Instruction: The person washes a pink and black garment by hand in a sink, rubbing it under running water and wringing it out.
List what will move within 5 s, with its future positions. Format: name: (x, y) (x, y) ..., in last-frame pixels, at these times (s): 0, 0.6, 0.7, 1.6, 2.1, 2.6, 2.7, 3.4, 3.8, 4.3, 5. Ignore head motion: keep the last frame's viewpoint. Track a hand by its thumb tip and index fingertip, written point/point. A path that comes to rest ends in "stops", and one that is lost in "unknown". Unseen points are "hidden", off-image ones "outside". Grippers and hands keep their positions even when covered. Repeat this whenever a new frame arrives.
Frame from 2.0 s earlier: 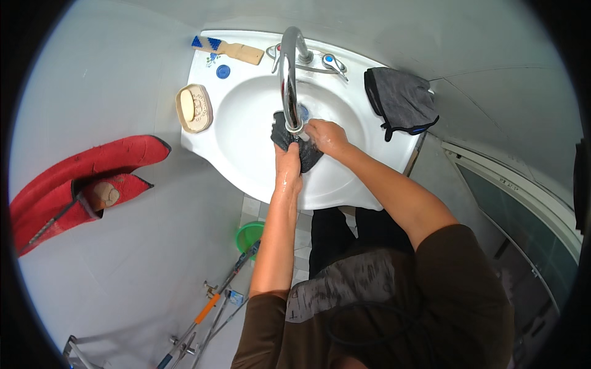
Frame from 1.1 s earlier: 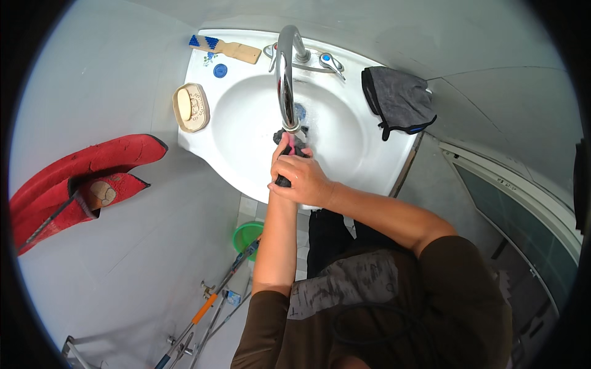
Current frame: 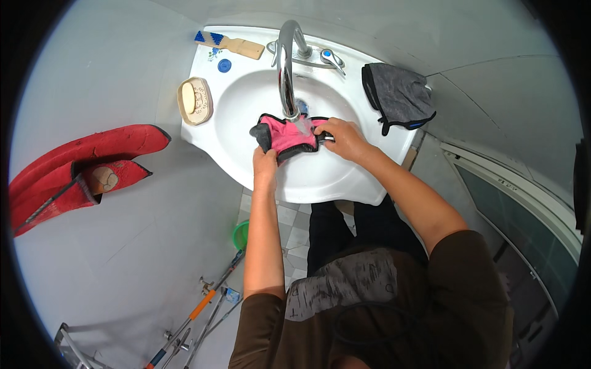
pink and black cloth: (290, 136) (293, 142) (298, 144) (272, 138) (297, 146) (295, 134) (298, 134) (291, 155) (294, 135) (316, 138) (310, 141)
left hand: (273, 152)/(274, 143) (277, 150)/(280, 142) (286, 148)/(284, 144) (238, 127)/(236, 116) (287, 136)/(298, 137) (278, 149)/(281, 141) (285, 146)/(287, 134) (285, 137)/(296, 137) (286, 135)/(295, 131) (305, 128)/(313, 121) (298, 136)/(306, 129)
right hand: (326, 143)/(315, 130) (310, 176)/(303, 174) (312, 179)/(304, 176) (313, 181)/(307, 179) (315, 151)/(307, 149) (321, 126)/(312, 116) (322, 127)/(313, 110) (274, 174)/(280, 165) (273, 161)/(280, 154) (346, 83)/(352, 69) (312, 110)/(305, 106)

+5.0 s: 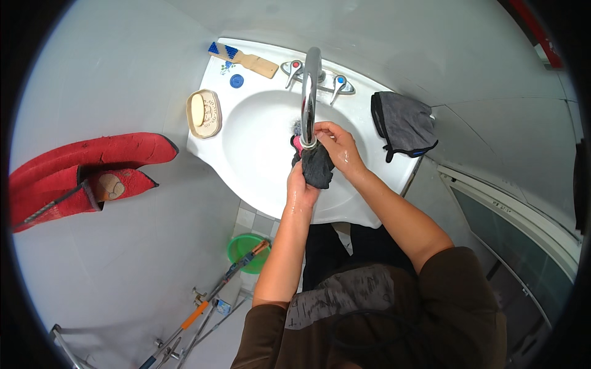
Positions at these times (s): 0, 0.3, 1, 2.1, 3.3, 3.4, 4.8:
pink and black cloth: (315, 163) (312, 163) (310, 162) (305, 146) (305, 155) (305, 155) (298, 158)
left hand: (304, 158)/(311, 151) (301, 160)/(309, 152) (304, 159)/(309, 151) (291, 136)/(303, 130) (295, 151)/(306, 142) (295, 151)/(306, 142) (294, 160)/(308, 159)
right hand: (320, 134)/(313, 129) (314, 119)/(310, 118) (279, 86)/(274, 81) (314, 136)/(313, 129) (289, 108)/(284, 97) (290, 110)/(284, 100) (292, 197)/(296, 195)

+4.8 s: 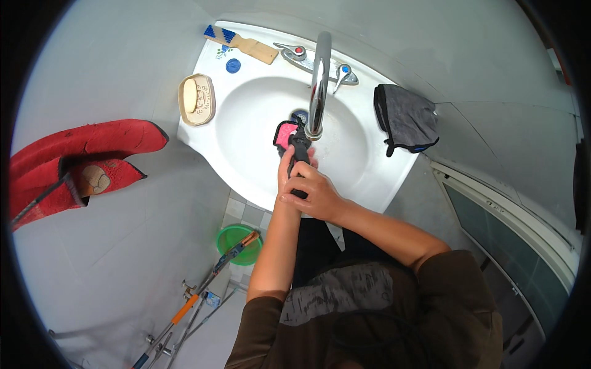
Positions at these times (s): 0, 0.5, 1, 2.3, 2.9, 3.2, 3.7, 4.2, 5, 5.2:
pink and black cloth: (295, 148) (300, 149) (307, 148) (303, 145) (300, 137) (299, 142) (300, 150) (311, 148) (300, 133) (312, 149)
left hand: (290, 150)/(304, 150) (295, 152)/(305, 149) (293, 143)/(303, 140) (299, 152)/(298, 133) (259, 150)/(255, 128) (249, 142)/(249, 131) (289, 135)/(301, 135) (283, 141)/(309, 134) (320, 146)/(314, 138) (309, 144)/(321, 138)
right hand: (289, 190)/(292, 187) (288, 178)/(291, 175) (311, 158)/(309, 141) (326, 175)/(325, 172) (362, 112)/(356, 106) (365, 138)/(357, 117) (305, 174)/(301, 157) (316, 117)/(307, 114) (289, 126)/(296, 117) (276, 102)/(277, 77)

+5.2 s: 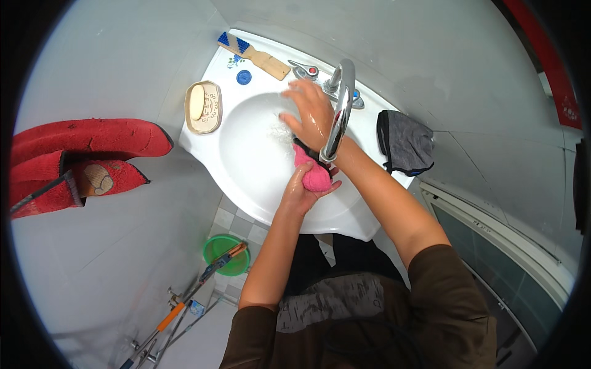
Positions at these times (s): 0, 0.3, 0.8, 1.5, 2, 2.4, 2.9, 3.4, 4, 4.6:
pink and black cloth: (314, 168) (309, 168) (307, 176) (295, 181) (283, 181) (289, 214) (292, 196) (278, 161) (304, 274) (288, 197)
chrome tap handle with red cap: (309, 70) (309, 69) (304, 81) stops
left hand: (312, 162)/(323, 157) (307, 169)/(320, 164) (295, 183)/(319, 175) (312, 190)/(310, 188) (291, 182)/(298, 183) (273, 222)/(309, 206) (314, 197)/(311, 205) (303, 166)/(291, 168) (294, 289)/(341, 274) (314, 198)/(310, 202)
right hand: (285, 119)/(289, 95) (285, 85)/(285, 61) (323, 142)/(313, 131) (278, 163)/(276, 156) (275, 155)/(270, 139) (291, 159)/(268, 176) (261, 178)/(261, 182) (271, 156)/(270, 151) (281, 191)/(237, 195) (238, 158)/(235, 166)

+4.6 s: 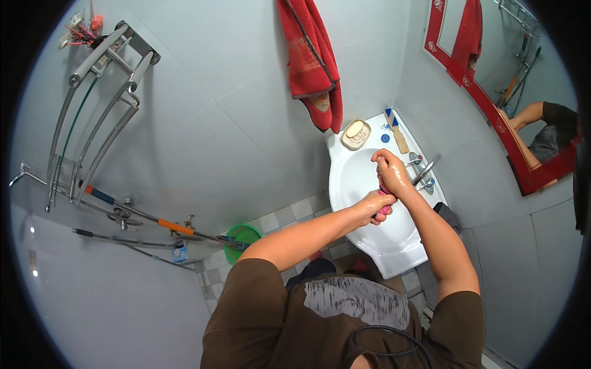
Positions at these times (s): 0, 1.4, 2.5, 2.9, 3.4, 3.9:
pink and black cloth: (384, 192) (384, 201) (440, 336) outside outside outside
left hand: (395, 200)/(391, 202) (369, 210)/(380, 198) (440, 323)/(445, 316) outside outside outside
right hand: (379, 159)/(374, 161) (395, 207)/(398, 195) (445, 350)/(454, 344) outside outside outside

